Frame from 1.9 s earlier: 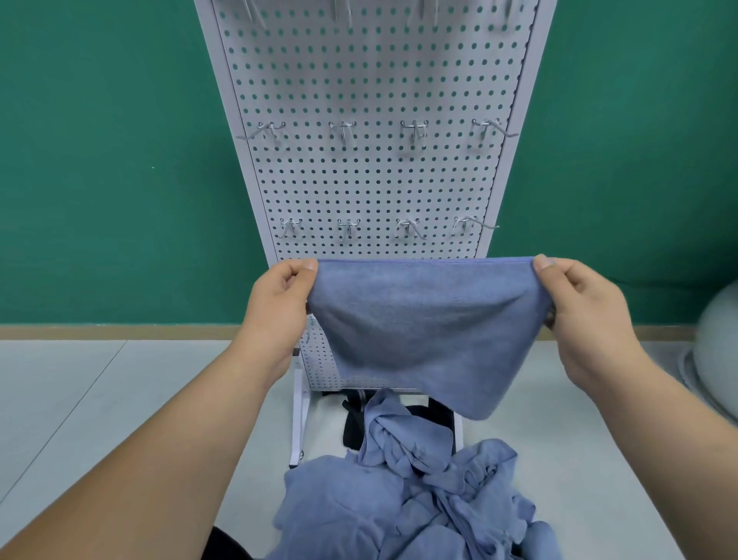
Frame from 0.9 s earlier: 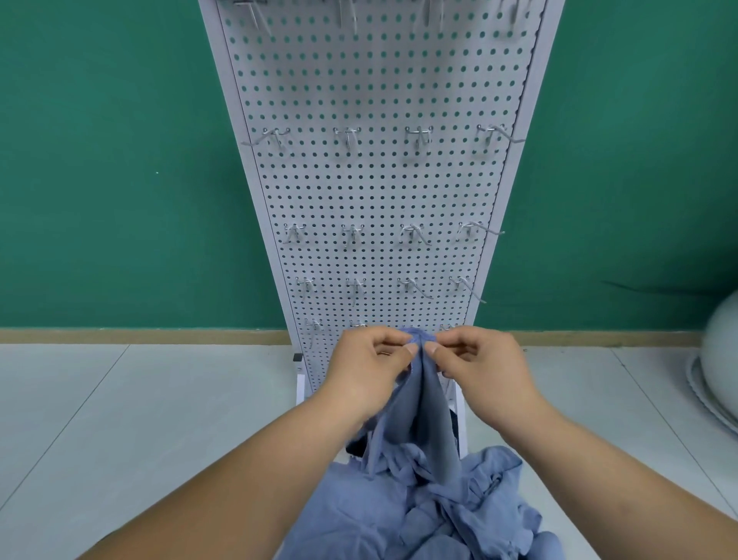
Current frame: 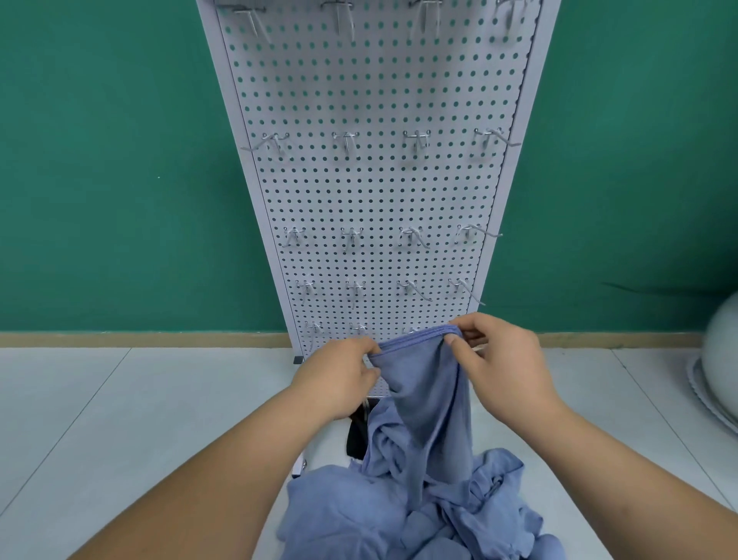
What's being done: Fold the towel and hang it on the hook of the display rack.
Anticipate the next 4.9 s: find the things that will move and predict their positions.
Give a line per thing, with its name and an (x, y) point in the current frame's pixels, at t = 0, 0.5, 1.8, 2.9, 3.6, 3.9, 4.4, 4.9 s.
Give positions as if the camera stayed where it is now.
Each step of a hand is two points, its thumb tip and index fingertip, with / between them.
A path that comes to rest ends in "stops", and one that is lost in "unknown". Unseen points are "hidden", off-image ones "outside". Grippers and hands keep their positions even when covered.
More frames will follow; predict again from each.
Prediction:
blue towel: (429, 398) (405, 376) (394, 434) (419, 328) (427, 350) (423, 353) (428, 341) (432, 349)
left hand: (376, 367)/(379, 359) (378, 350)/(372, 345) (418, 349)/(425, 344) (313, 275)/(321, 294) (327, 312)/(329, 297) (347, 346)/(351, 318) (334, 317)/(337, 314) (349, 337)/(340, 335)
right hand: (454, 336)/(450, 336) (461, 347)/(457, 343) (419, 398)/(420, 373) (524, 288)/(527, 281) (511, 310)/(517, 282) (496, 350)/(498, 316) (514, 331)/(508, 334) (508, 333)/(521, 327)

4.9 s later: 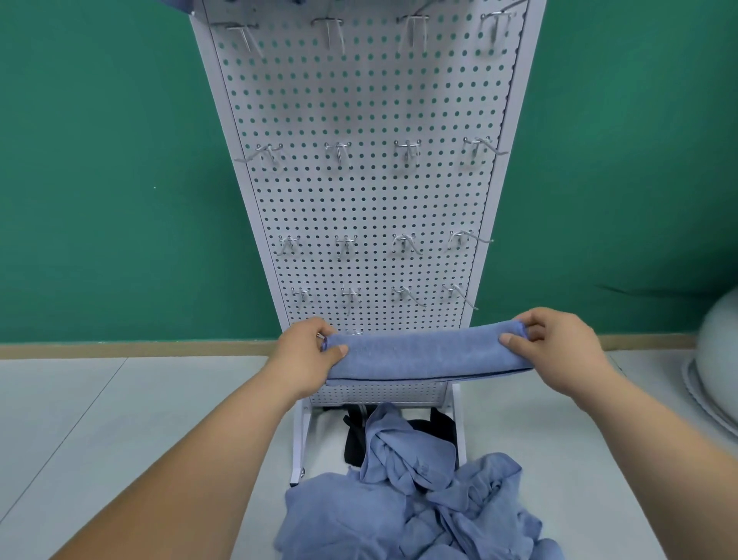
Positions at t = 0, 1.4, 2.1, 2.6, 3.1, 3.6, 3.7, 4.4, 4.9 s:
blue towel: (427, 354) (430, 338) (553, 58) outside outside outside outside hidden hidden
left hand: (344, 344)/(335, 342) (426, 358)/(415, 302) (493, 98)/(530, 31) outside outside (532, 99)/(479, 72) (487, 240)/(453, 205) outside/(407, 559) outside
right hand: (501, 337)/(514, 331) (445, 343)/(442, 322) (586, 85)/(574, 66) outside outside (560, 113)/(585, 53) (523, 226)/(536, 178) outside/(442, 536) outside/(457, 545)

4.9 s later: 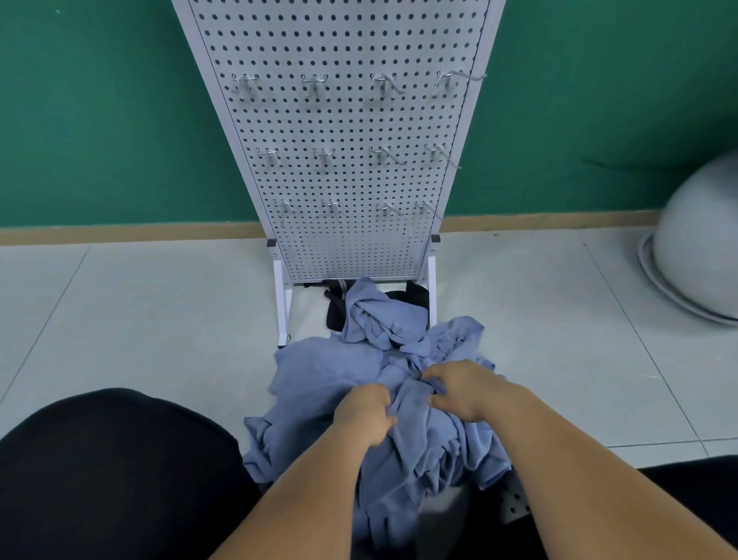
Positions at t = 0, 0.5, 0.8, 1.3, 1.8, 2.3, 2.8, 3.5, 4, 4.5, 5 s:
blue towel with Yoga Fitness logo: (401, 450) (393, 368) (391, 331) (378, 305) (386, 264) (389, 272) (390, 301) (373, 236) (376, 274) (369, 281) (369, 283)
left hand: (392, 414)/(384, 412) (383, 293)/(380, 289) (360, 236)/(352, 238) (335, 244)/(323, 241) (292, 205)/(268, 214) (270, 208)/(261, 218) (368, 213)/(365, 219) (263, 188)/(264, 198) (323, 214)/(327, 195) (369, 214)/(370, 197) (371, 222)/(375, 200)
right hand: (431, 397)/(425, 378) (387, 313)/(403, 308) (388, 240)/(401, 244) (394, 224)/(403, 226) (429, 227)/(432, 232) (451, 213)/(461, 221) (389, 224)/(397, 225) (464, 217)/(471, 218) (414, 209)/(405, 201) (385, 222)/(393, 220) (387, 222)/(392, 209)

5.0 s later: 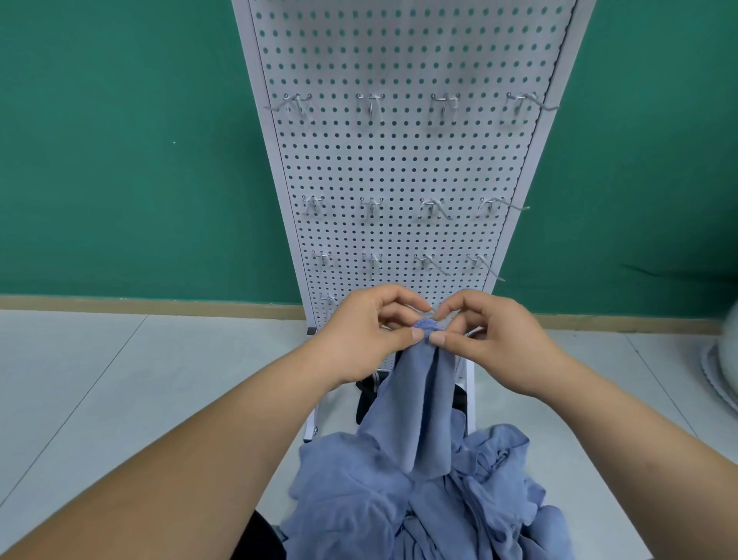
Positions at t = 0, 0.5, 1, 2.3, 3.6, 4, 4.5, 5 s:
blue towel with Yoga Fitness logo: (415, 402) (416, 403) (416, 409) (412, 335) (416, 375) (426, 389) (439, 349) (410, 349)
left hand: (417, 334)/(423, 313) (420, 344)/(418, 324) (429, 347)/(420, 342) (299, 276)/(298, 277) (424, 309)/(421, 304) (417, 326)/(428, 316) (390, 330)/(387, 324) (369, 311)/(376, 296)
right hand: (434, 336)/(439, 323) (433, 341)/(439, 343) (431, 346)/(438, 349) (534, 282)/(544, 285) (439, 314)/(438, 308) (437, 319)/(437, 309) (473, 291)/(471, 288) (477, 316)/(476, 313)

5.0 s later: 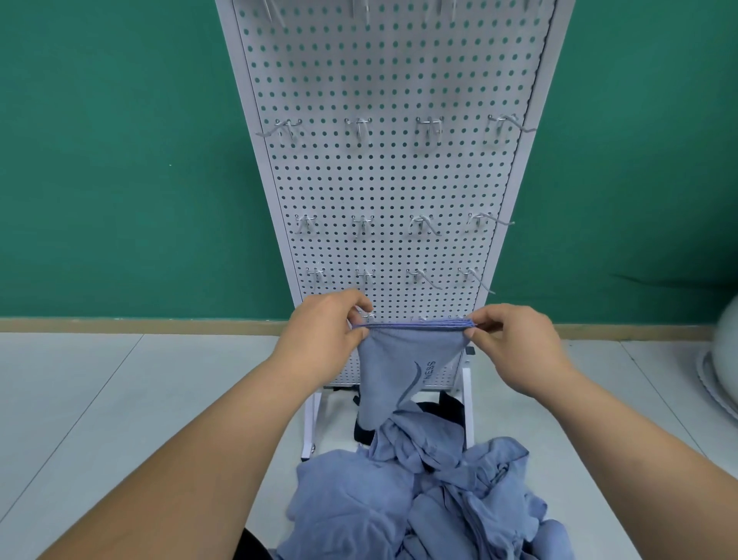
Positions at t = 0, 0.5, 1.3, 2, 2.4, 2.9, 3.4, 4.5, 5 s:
blue towel with Yoga Fitness logo: (404, 364) (409, 390) (409, 373) (411, 315) (411, 353) (418, 344) (421, 322) (406, 336) (373, 310)
left hand: (362, 327)/(369, 312) (346, 338)/(349, 320) (415, 318)/(411, 312) (306, 265)/(311, 285) (328, 315)/(309, 300) (335, 347)/(349, 319) (336, 297)/(337, 304) (398, 309)/(382, 307) (362, 322)/(360, 275)
right hand: (469, 329)/(468, 326) (452, 331)/(450, 329) (422, 387)/(421, 372) (509, 285)/(504, 284) (493, 318)/(504, 291) (496, 342)/(485, 316) (501, 300)/(505, 290) (423, 311)/(433, 322) (376, 317)/(383, 286)

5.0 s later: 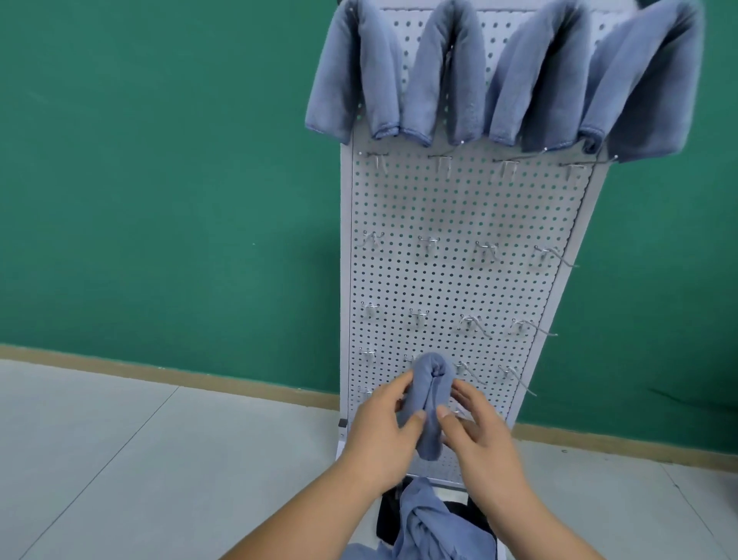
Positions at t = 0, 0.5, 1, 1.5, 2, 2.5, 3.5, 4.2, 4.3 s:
blue towel with Yoga Fitness logo: (429, 398) (384, 274) (366, 165) (366, 186) (362, 216) stops
blue towel: hidden hidden hidden hidden hidden outside outside (484, 498) (480, 499)
left hand: (426, 410)/(425, 366) (353, 298)/(360, 249) (320, 176)/(331, 145) (338, 209)/(342, 188) (347, 403)/(347, 370) outside (489, 537)/(473, 512) (485, 440)/(482, 425) (486, 435)/(486, 430)
right hand: (439, 406)/(444, 379) (403, 290)/(401, 265) (395, 173)/(391, 149) (385, 209)/(385, 188) (408, 425)/(397, 385) outside (502, 518)/(499, 489) (502, 434)/(504, 424) (498, 431)/(504, 421)

